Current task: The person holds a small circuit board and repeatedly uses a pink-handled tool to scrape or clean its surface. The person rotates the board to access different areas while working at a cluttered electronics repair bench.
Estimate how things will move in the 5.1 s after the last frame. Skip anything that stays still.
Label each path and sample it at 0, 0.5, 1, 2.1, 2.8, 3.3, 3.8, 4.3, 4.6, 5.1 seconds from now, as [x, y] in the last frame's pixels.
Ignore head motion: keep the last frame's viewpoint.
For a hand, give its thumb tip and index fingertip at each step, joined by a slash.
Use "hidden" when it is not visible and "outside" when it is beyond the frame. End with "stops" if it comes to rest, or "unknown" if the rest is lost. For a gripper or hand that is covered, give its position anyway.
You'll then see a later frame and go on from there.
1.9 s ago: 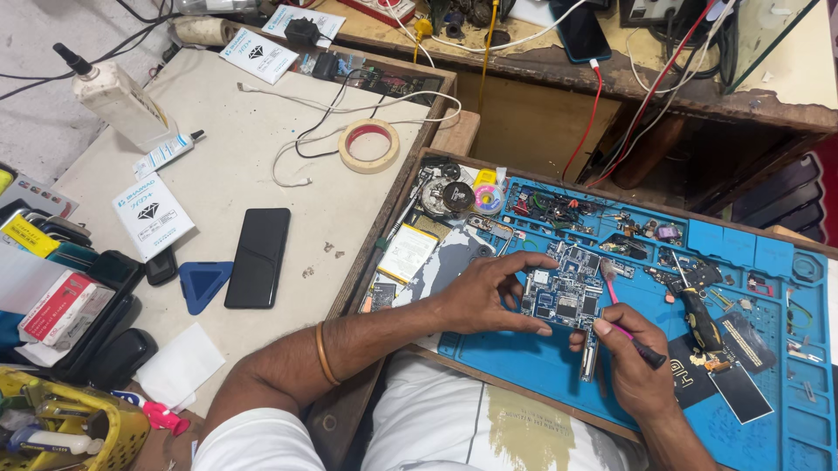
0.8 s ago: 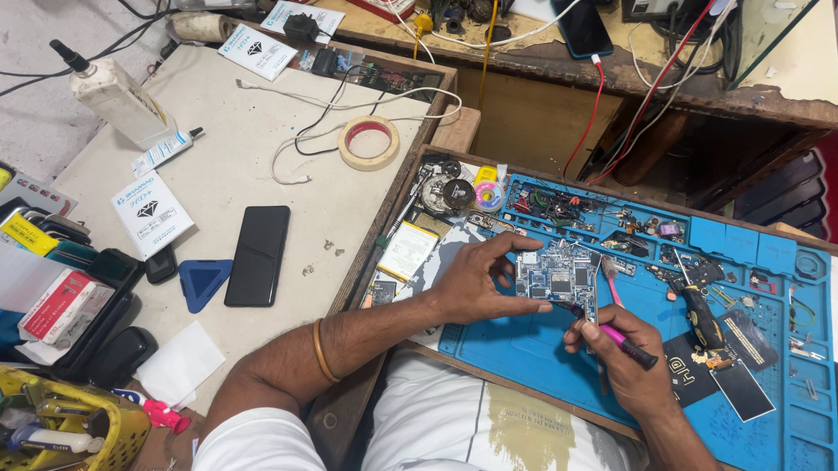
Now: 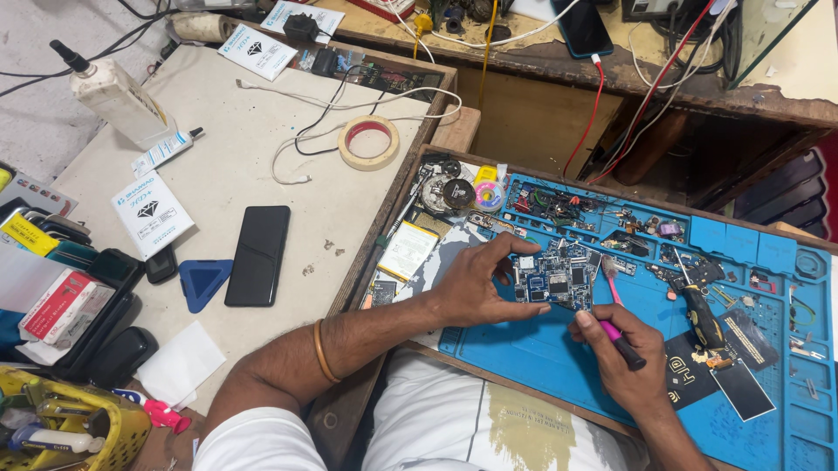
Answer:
small blue circuit board: [551, 280] [550, 279] [550, 276] [554, 278] [555, 278] [554, 277] [555, 278] [554, 280] [561, 282] [547, 303]
left hand: [541, 314]/[534, 248] [540, 315]/[534, 248] [540, 310]/[533, 244] [540, 312]/[541, 244] [539, 311]/[543, 244] [540, 312]/[544, 244] [541, 312]/[543, 244] [542, 315]/[540, 248] [540, 327]/[546, 254] [527, 335]/[566, 256]

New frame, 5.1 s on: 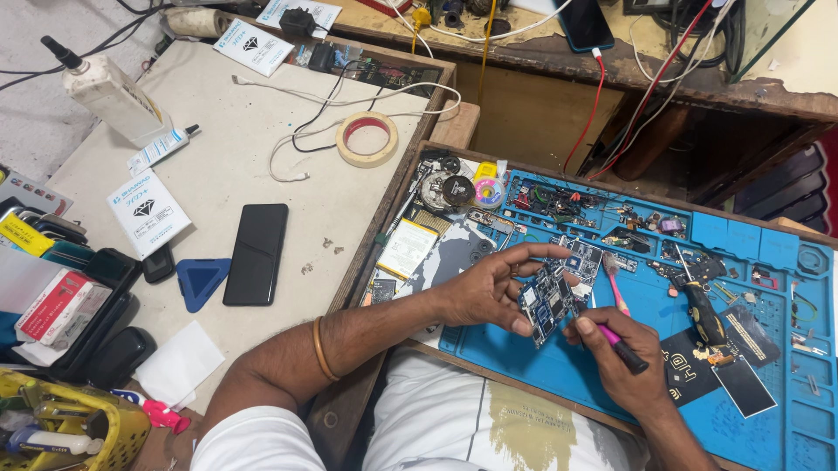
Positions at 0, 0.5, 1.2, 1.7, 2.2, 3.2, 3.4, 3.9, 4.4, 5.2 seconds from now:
small blue circuit board: [547, 301] [543, 290] [562, 269] [558, 269] [572, 267] [571, 268] [571, 268] [561, 261] [564, 269] [563, 274]
pink and black handled precision tool: [610, 336] [607, 333] [627, 325] [609, 333] [637, 322] [632, 325] [631, 325] [612, 329] [621, 324] [626, 327]
left hand: [527, 334]/[566, 253] [527, 323]/[565, 249] [534, 266]/[555, 269] [531, 264]/[543, 239] [526, 253]/[547, 229] [527, 261]/[543, 249] [528, 261]/[540, 274] [526, 260]/[533, 276] [534, 278]/[530, 290] [537, 291]/[527, 301]
right hand: [583, 323]/[572, 326] [578, 324]/[574, 327] [599, 307]/[592, 314] [576, 324]/[576, 329] [608, 304]/[600, 310] [602, 310]/[594, 312] [602, 310]/[595, 314] [577, 319]/[588, 316] [595, 309]/[593, 305] [598, 308]/[604, 304]

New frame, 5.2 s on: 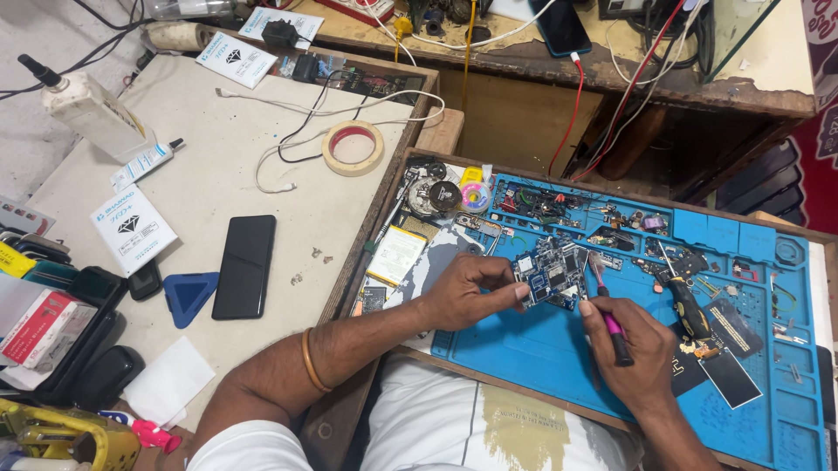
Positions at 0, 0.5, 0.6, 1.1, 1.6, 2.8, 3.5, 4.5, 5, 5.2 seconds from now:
small blue circuit board: [549, 275] [553, 278] [554, 279] [547, 270] [545, 273] [551, 257] [556, 256] [552, 260] stops
left hand: [523, 292]/[514, 302] [524, 294]/[516, 299] [523, 296]/[515, 297] [520, 289]/[501, 289] [518, 293]/[496, 293] [507, 257]/[512, 255] [510, 263]/[513, 241] [511, 261]/[514, 268] [511, 259]/[513, 266] [512, 261]/[514, 247]

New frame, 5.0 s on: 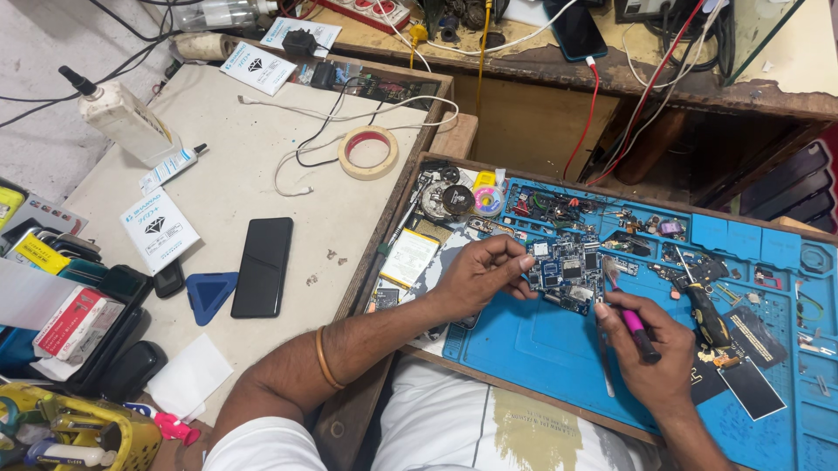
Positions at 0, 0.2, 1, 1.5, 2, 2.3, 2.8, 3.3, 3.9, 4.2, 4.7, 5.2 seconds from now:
small blue circuit board: [564, 264] [566, 265] [565, 278] [566, 280] [563, 277] [566, 280] [566, 285] [569, 272] [564, 270] [573, 287] [576, 321] [578, 318]
pink and black handled precision tool: [632, 322] [634, 319] [631, 323] [633, 322] [633, 324] [639, 324] [647, 322] [643, 322] [641, 325] [657, 321] [642, 332] [643, 330]
left hand: [524, 263]/[526, 269] [525, 265]/[527, 251] [528, 270]/[531, 254] [529, 285]/[545, 257] [527, 282]/[539, 255] [532, 286]/[544, 246] [535, 298]/[541, 268] [531, 279]/[530, 286] [528, 277]/[524, 285] [532, 287]/[530, 296] [543, 331]/[536, 325] [544, 329]/[541, 320]
right hand: [603, 312]/[607, 295] [606, 310]/[609, 293] [592, 319]/[598, 309] [602, 313]/[603, 301] [594, 317]/[604, 308] [604, 312]/[608, 302] [617, 305]/[615, 300] [610, 310]/[620, 298] [612, 312]/[608, 303] [629, 307]/[636, 291] [617, 319]/[613, 312] [621, 315]/[606, 309]

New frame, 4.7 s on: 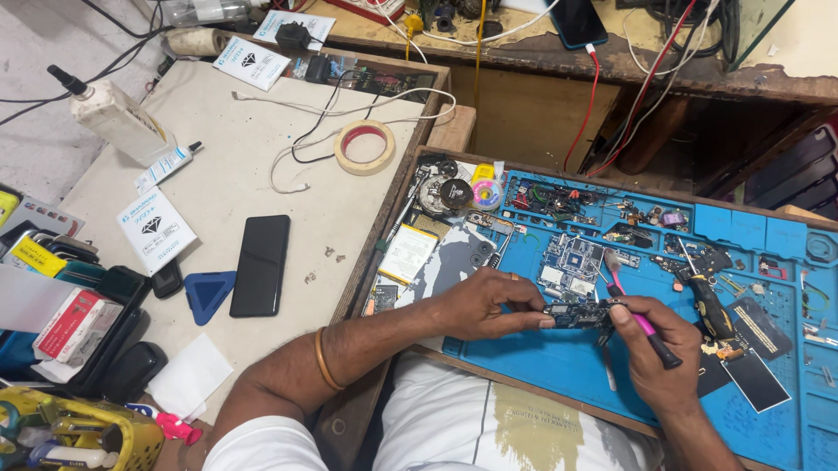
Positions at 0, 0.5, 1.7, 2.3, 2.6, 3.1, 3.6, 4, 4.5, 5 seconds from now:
pink and black handled precision tool: [644, 324] [645, 323] [637, 319] [634, 316] [636, 316] [636, 317] [633, 316] [634, 315] [640, 314] [632, 313]
left hand: [542, 326]/[536, 319] [544, 324]/[541, 315] [546, 330]/[543, 324] [546, 325]/[535, 321] [545, 327]/[534, 322] [544, 324]/[537, 319] [542, 326]/[537, 319] [541, 325]/[539, 309] [541, 315]/[545, 313] [540, 322]/[551, 290]
right hand: [618, 312]/[614, 304] [623, 308]/[607, 302] [622, 315]/[602, 299] [612, 314]/[600, 294] [614, 313]/[600, 296] [615, 308]/[601, 295] [611, 311]/[598, 296] [614, 308]/[599, 293] [622, 306]/[603, 292] [612, 305]/[593, 297]

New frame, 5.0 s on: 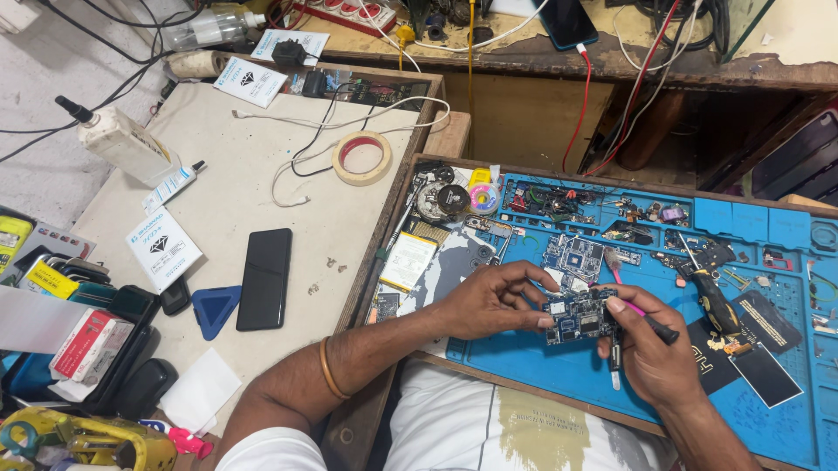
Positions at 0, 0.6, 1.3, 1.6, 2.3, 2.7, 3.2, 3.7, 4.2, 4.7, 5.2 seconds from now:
small blue circuit board: [580, 317] [577, 326] [568, 338] [566, 340] [571, 332] [574, 332] [564, 277] [562, 276] [563, 283] stops
pink and black handled precision tool: [636, 310] [630, 313] [614, 320] [614, 319] [626, 318] [627, 317] [638, 312] [644, 315] stops
left hand: [543, 323]/[553, 291] [542, 341]/[560, 316] [538, 362]/[548, 347] [540, 360]/[565, 322] [542, 348]/[539, 335] [544, 350]/[531, 343] [531, 292]/[519, 292] [531, 295]/[517, 294] [536, 306]/[519, 304] [536, 317]/[547, 279] [542, 315]/[534, 317]
right hand: [615, 303]/[596, 296] [610, 308]/[589, 299] [591, 316]/[572, 307] [592, 317]/[572, 310] [603, 313]/[585, 306] [603, 311]/[586, 303] [602, 310]/[615, 282] [610, 304]/[619, 282] [617, 303]/[617, 287] [610, 308]/[606, 295] [615, 305]/[610, 291]

